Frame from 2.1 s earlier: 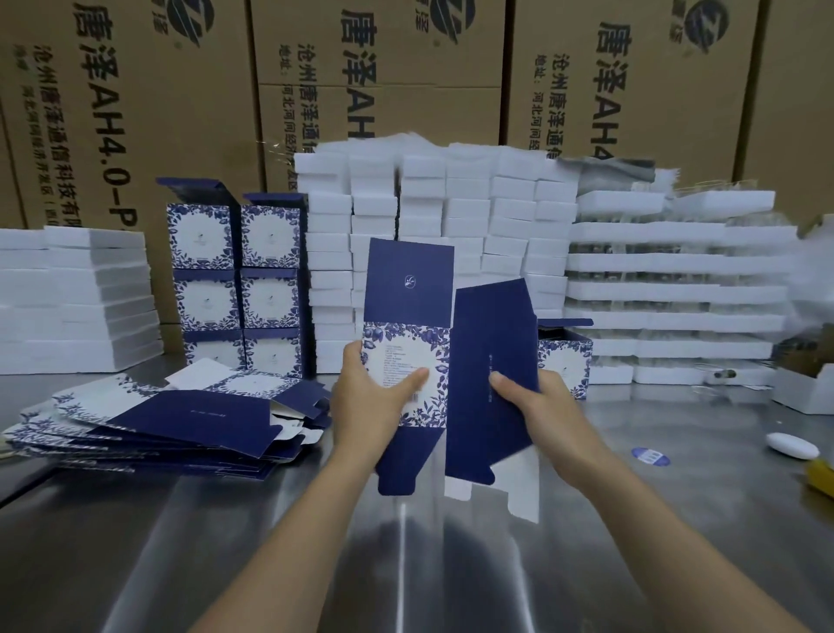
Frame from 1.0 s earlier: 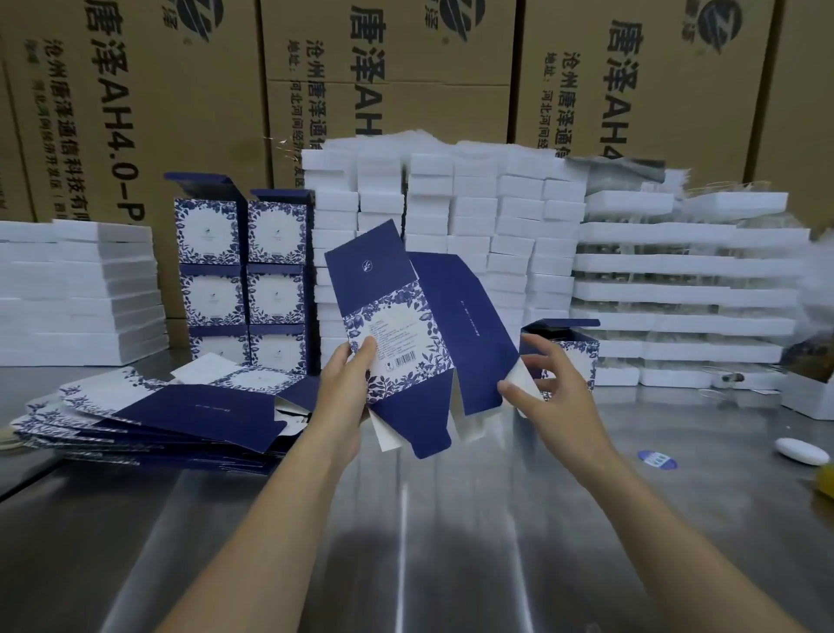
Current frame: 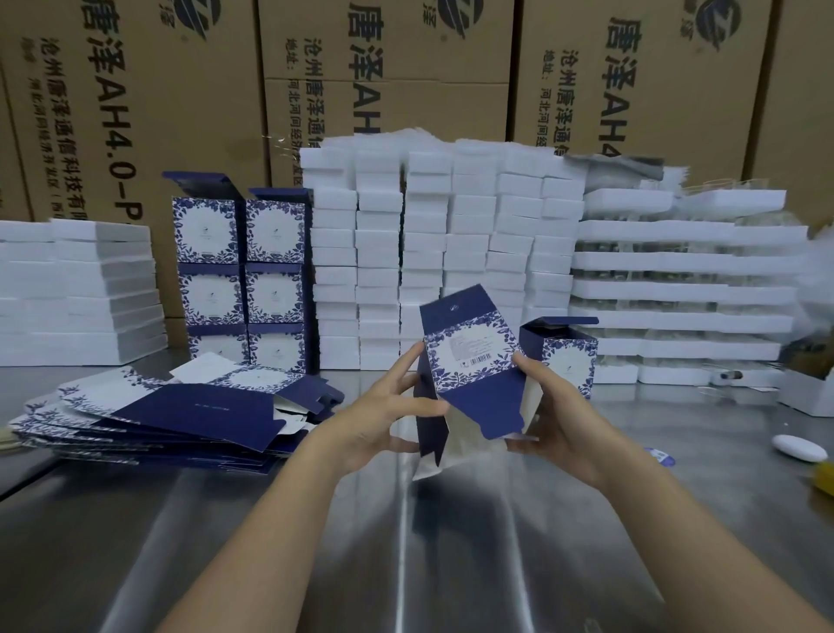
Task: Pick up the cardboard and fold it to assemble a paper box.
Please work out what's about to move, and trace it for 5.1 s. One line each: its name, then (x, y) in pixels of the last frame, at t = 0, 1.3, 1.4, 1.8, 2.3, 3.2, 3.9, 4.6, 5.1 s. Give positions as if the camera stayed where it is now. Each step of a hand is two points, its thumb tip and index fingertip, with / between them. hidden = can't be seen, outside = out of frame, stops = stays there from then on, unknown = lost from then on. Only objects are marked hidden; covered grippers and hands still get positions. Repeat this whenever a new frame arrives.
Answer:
navy and white floral paper box: (472, 372) (451, 403) (454, 401) (457, 388) (457, 394) (452, 385) (476, 363) (497, 362) (491, 350)
left hand: (453, 410)/(437, 343) (383, 387)/(415, 373) (385, 404)/(415, 367) (376, 433)/(430, 360) (377, 443)/(431, 364) (416, 386)/(403, 333) (432, 373)/(422, 318) (468, 376)/(409, 294) (465, 385)/(491, 411)
right hand: (508, 359)/(489, 374) (516, 396)/(497, 374) (519, 423)/(497, 375) (489, 447)/(502, 355) (492, 445)/(503, 358) (469, 405)/(527, 367) (479, 385)/(456, 428) (496, 388)/(472, 423) (487, 385)/(464, 415)

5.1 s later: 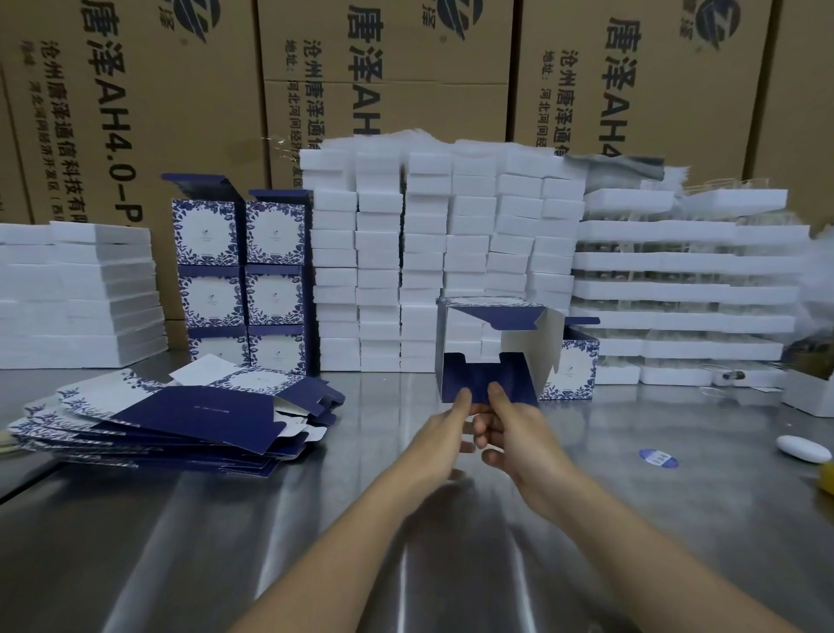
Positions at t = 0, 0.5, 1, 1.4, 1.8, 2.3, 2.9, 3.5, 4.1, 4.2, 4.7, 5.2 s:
navy and white floral paper box: (493, 351) (466, 351) (489, 355) (495, 338) (505, 344) (490, 341) (504, 339) (476, 344) (484, 341) (484, 345) (491, 334) (466, 345)
left hand: (466, 387)/(493, 413) (460, 396)/(495, 420) (471, 404)/(488, 453) (463, 387)/(499, 425) (457, 388)/(475, 444) (453, 387)/(495, 412) (466, 384)/(482, 437) (440, 366)/(467, 378) (449, 372)/(462, 367) (452, 370)/(484, 387) (460, 374)/(494, 385) (438, 369)/(440, 362)
right hand: (488, 387)/(465, 417) (459, 414)/(459, 427) (476, 412)/(476, 432) (485, 407)/(490, 430) (470, 410)/(472, 431) (488, 399)/(485, 423) (468, 402)/(474, 430) (470, 412)/(473, 438) (495, 397)/(489, 430) (478, 400)/(481, 430) (472, 408)/(481, 433) (517, 387)/(516, 410)

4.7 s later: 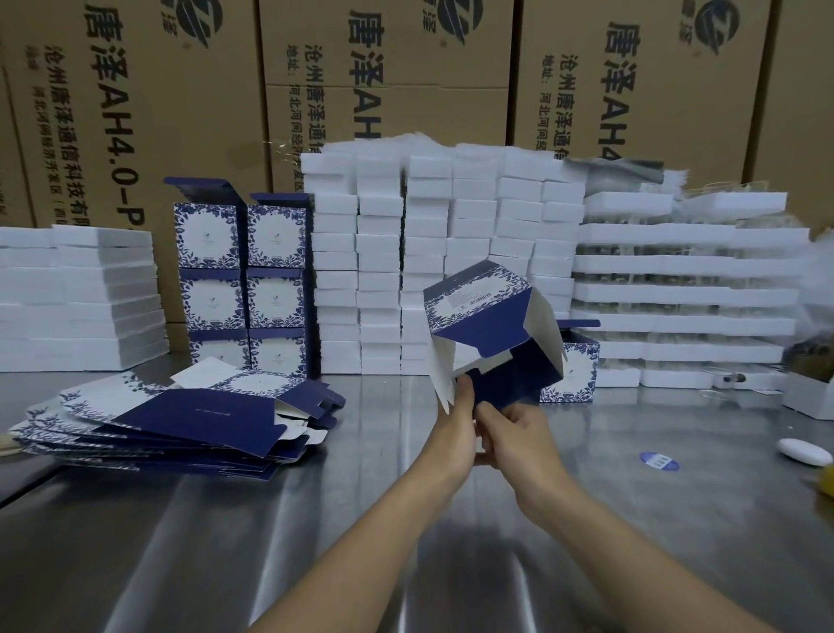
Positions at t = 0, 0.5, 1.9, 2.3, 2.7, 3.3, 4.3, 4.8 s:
navy and white floral paper box: (491, 337) (466, 348) (449, 401) (454, 406) (477, 370) (490, 339) (506, 339) (498, 338)
left hand: (460, 378)/(495, 388) (438, 372)/(440, 365) (440, 361)/(433, 387) (454, 359)/(437, 396) (474, 376)/(411, 328) (465, 409)/(474, 417) (466, 408)/(472, 418) (459, 404)/(466, 416)
right hand: (473, 411)/(482, 437) (518, 390)/(516, 414) (503, 368)/(491, 358) (478, 395)/(500, 367) (504, 397)/(493, 420) (518, 382)/(496, 401) (479, 412)/(474, 427) (495, 405)/(494, 421)

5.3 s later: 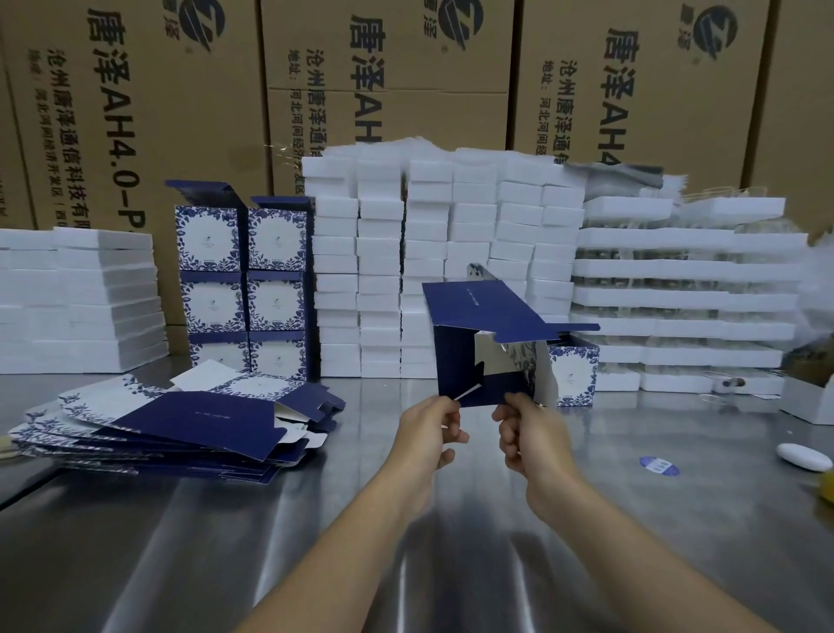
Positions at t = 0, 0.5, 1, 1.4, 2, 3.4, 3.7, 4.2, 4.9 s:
navy and white floral paper box: (487, 339) (489, 341) (471, 408) (477, 412) (434, 384) (457, 347) (466, 333) (468, 349) (480, 346)
left hand: (451, 408)/(459, 420) (455, 410)/(462, 424) (408, 374)/(424, 357) (451, 399)/(445, 378) (400, 393)/(393, 396) (448, 381)/(454, 400) (451, 379)/(451, 387) (443, 382)/(450, 376) (445, 385)/(448, 390)
right hand: (506, 403)/(496, 421) (522, 396)/(513, 416) (530, 408)/(522, 433) (500, 390)/(529, 427) (472, 405)/(493, 386) (489, 402)/(480, 417) (492, 406)/(482, 419) (496, 403)/(490, 421) (475, 414)/(467, 434)

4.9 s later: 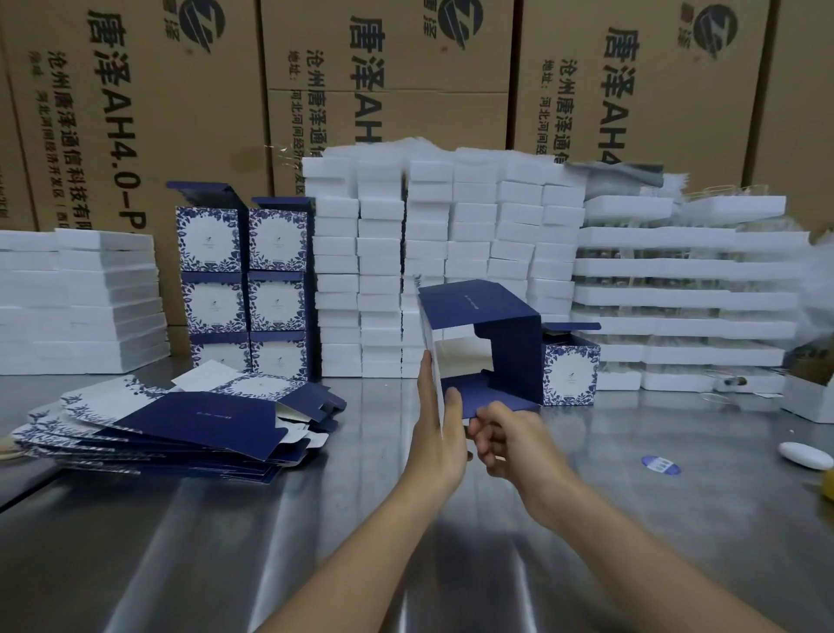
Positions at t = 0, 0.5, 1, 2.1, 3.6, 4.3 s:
navy and white floral paper box: (481, 346) (489, 341) (496, 340) (468, 401) (463, 375) (451, 346)
left hand: (446, 385)/(449, 390) (462, 382)/(480, 411) (473, 380)/(464, 407) (427, 392)/(419, 378) (440, 407)/(428, 350) (430, 384)/(405, 356)
right hand: (476, 414)/(468, 434) (472, 420)/(473, 443) (465, 407)/(483, 442) (507, 429)/(538, 448) (493, 401)/(500, 363) (467, 401)/(458, 430)

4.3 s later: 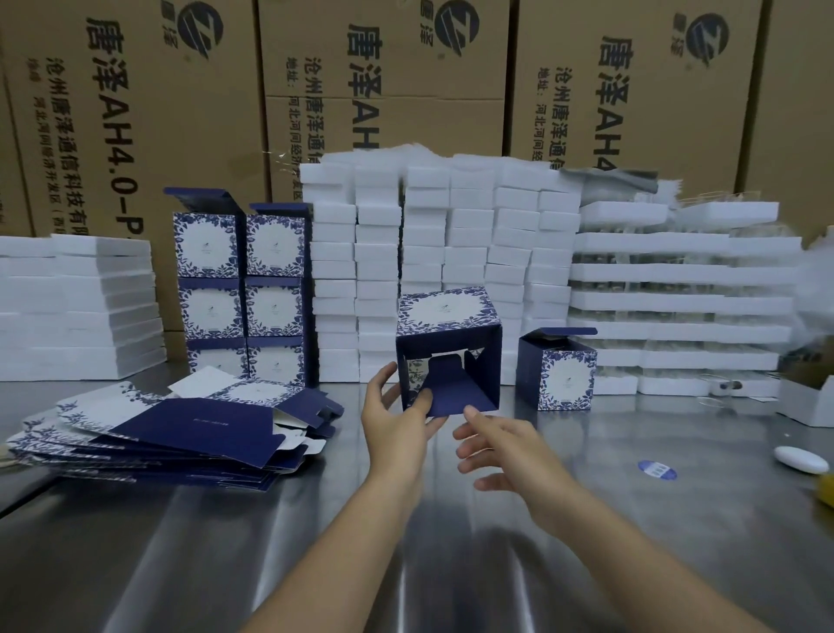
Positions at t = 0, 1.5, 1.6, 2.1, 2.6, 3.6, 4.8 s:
navy and white floral paper box: (448, 352) (495, 341) (487, 345) (492, 341) (483, 348) stops
left hand: (428, 390)/(403, 362) (487, 407)/(495, 437) (482, 408)/(490, 435) (471, 414)/(476, 432) (466, 409)/(467, 431) (449, 413)/(456, 427) (429, 418)/(432, 428)
right hand: (464, 407)/(455, 436) (486, 412)/(482, 431) (483, 408)/(482, 430) (477, 412)/(479, 431) (485, 413)/(492, 432) (494, 416)/(503, 428) (498, 415)/(496, 427)

